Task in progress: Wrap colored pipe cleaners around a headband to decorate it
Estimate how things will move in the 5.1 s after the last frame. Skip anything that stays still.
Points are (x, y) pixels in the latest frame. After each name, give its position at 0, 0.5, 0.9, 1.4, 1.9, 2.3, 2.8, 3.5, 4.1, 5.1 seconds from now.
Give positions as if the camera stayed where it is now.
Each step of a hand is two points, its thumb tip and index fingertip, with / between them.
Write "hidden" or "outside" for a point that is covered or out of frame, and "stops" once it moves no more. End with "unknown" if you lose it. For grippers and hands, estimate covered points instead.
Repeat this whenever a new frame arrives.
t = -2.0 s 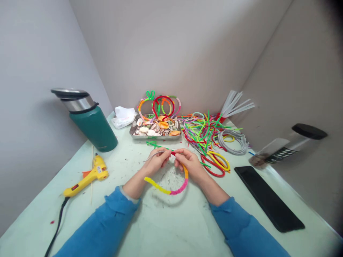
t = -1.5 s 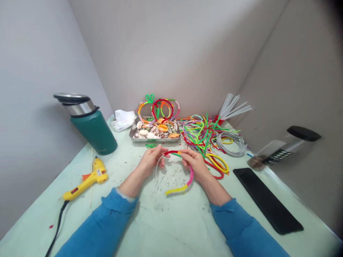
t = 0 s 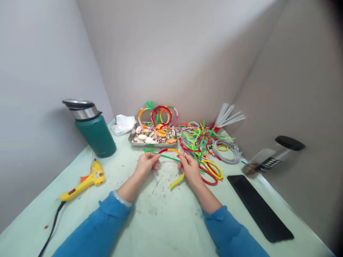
headband wrapped in yellow, pink, orange and red: (175, 151) (175, 151) (177, 149) (179, 153) (180, 155) (179, 158) (181, 159) (178, 160) (182, 160) (182, 160)
dark green pipe cleaner: (169, 157) (169, 157) (166, 158) (171, 139) (162, 156) stops
lime green pipe cleaner: hidden hidden hidden hidden hidden hidden (197, 131) (171, 156) (163, 156) (159, 147)
left hand: (161, 154)/(158, 158) (159, 151)/(157, 157) (158, 150)/(157, 156) (161, 153)/(158, 160) (162, 153)/(159, 160) (164, 156)/(161, 163) (163, 159)/(165, 159) (165, 159)/(166, 155) (161, 156)/(162, 153) (150, 151)/(152, 146)
right hand: (181, 155)/(177, 158) (189, 153)/(186, 152) (181, 162)/(181, 163) (184, 156)/(183, 157) (204, 142)/(200, 142) (195, 133)/(193, 137) (200, 125)/(196, 125) (165, 167)/(161, 165) (196, 140)/(195, 140) (195, 145)/(196, 144)

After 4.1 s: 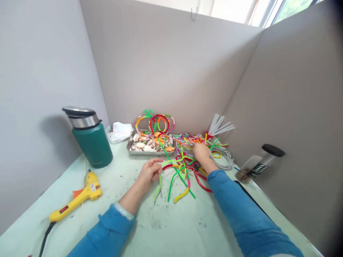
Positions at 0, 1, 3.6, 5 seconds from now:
headband wrapped in yellow, pink, orange and red: (181, 168) (181, 168) (181, 168) (174, 166)
lime green pipe cleaner: (165, 165) (161, 156) (225, 216) (155, 222)
left hand: (163, 165)/(163, 162) (153, 160)/(155, 155) (173, 179)/(177, 183) (175, 174)/(171, 178)
right hand: (194, 148)/(193, 148) (193, 153)/(194, 152) (195, 159)/(194, 159) (174, 170)/(174, 171)

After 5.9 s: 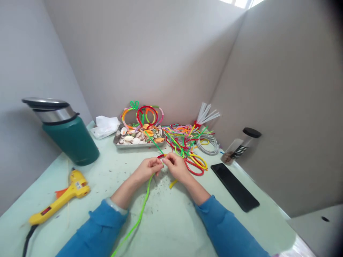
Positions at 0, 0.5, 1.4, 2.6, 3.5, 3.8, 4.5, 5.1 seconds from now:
headband wrapped in yellow, pink, orange and red: (165, 156) (164, 156) (175, 159) stops
lime green pipe cleaner: (143, 208) (143, 209) (146, 199) (146, 202) (146, 203) (148, 201) (148, 207) (140, 211)
right hand: (164, 160)/(165, 163) (166, 156)/(168, 159) (224, 184)/(234, 173) (228, 217)/(231, 203) (162, 161)/(162, 162) (166, 162)/(163, 162) (166, 161)/(166, 163) (189, 155)/(191, 150)

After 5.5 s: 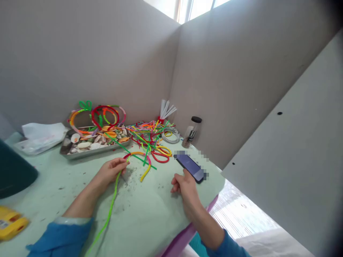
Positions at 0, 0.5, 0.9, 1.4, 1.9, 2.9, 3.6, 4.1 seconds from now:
headband wrapped in yellow, pink, orange and red: (143, 153) (143, 153) (143, 153) (143, 153) (131, 156) (126, 171) (127, 170) (129, 171)
lime green pipe cleaner: (111, 207) (110, 212) (109, 216) (109, 215) (96, 216) (96, 220) (99, 214) (99, 216)
left hand: (130, 163)/(129, 165) (129, 164)/(130, 163) (128, 162)/(127, 163) (125, 160)/(124, 163) (119, 157)/(117, 158) (115, 154)/(118, 153) (119, 156)/(118, 155) (119, 156)/(122, 157)
right hand: (176, 176)/(185, 167) (175, 183)/(184, 173) (138, 176)/(136, 174) (125, 157)/(124, 159) (135, 156)/(136, 156) (117, 157)/(117, 158) (122, 157)/(121, 156) (123, 157)/(120, 155)

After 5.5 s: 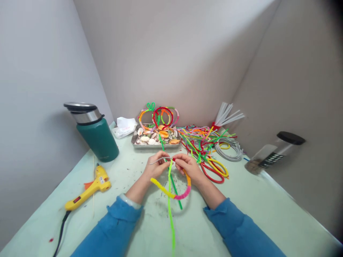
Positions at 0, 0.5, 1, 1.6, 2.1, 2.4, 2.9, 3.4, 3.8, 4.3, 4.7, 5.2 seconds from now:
headband wrapped in yellow, pink, orange and red: (189, 180) (187, 184) (189, 179) (192, 180) (191, 182) (189, 183) (189, 176) (188, 163) (187, 177) (188, 183) (192, 179) (199, 179)
lime green pipe cleaner: (170, 207) (174, 208) (186, 203) (188, 196) (188, 176) (186, 174) (188, 161) (190, 152) (189, 153) (192, 153) (185, 147) (186, 145)
left hand: (170, 163)/(169, 159) (172, 162)/(168, 162) (172, 161)/(169, 160) (172, 161)/(175, 157) (172, 161)/(171, 162) (172, 162)/(171, 164) (172, 161)/(172, 161) (168, 156)/(167, 156) (172, 161)/(172, 161) (174, 161)/(173, 165) (175, 165)/(178, 162) (170, 161)/(164, 152)
right hand: (176, 160)/(173, 160) (173, 163)/(171, 163) (174, 162)/(172, 163) (177, 162)/(174, 162) (176, 161)/(175, 161) (176, 161)/(173, 161) (182, 154)/(173, 155) (197, 147)/(181, 150) (177, 159)/(173, 157) (175, 161)/(173, 159) (181, 158)/(181, 157) (189, 158)/(189, 157)

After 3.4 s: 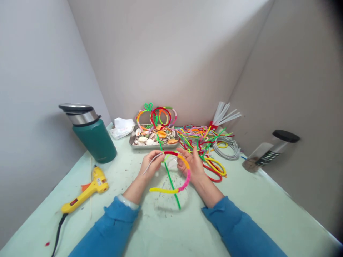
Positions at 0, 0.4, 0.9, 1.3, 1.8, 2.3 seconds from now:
headband wrapped in yellow, pink, orange and red: (185, 162) (185, 176) (186, 183) (190, 179) (197, 178) (201, 177)
lime green pipe cleaner: (188, 151) (187, 153) (189, 153) (182, 147) stops
left hand: (166, 156)/(164, 156) (170, 160)/(170, 161) (171, 161)/(171, 165) (173, 164)/(175, 162) (168, 160)/(162, 153) (169, 156)/(167, 151)
right hand: (194, 146)/(178, 150) (174, 159)/(171, 157) (173, 160)/(171, 159) (179, 158)/(178, 157) (187, 157)/(187, 156) (192, 155)/(192, 154)

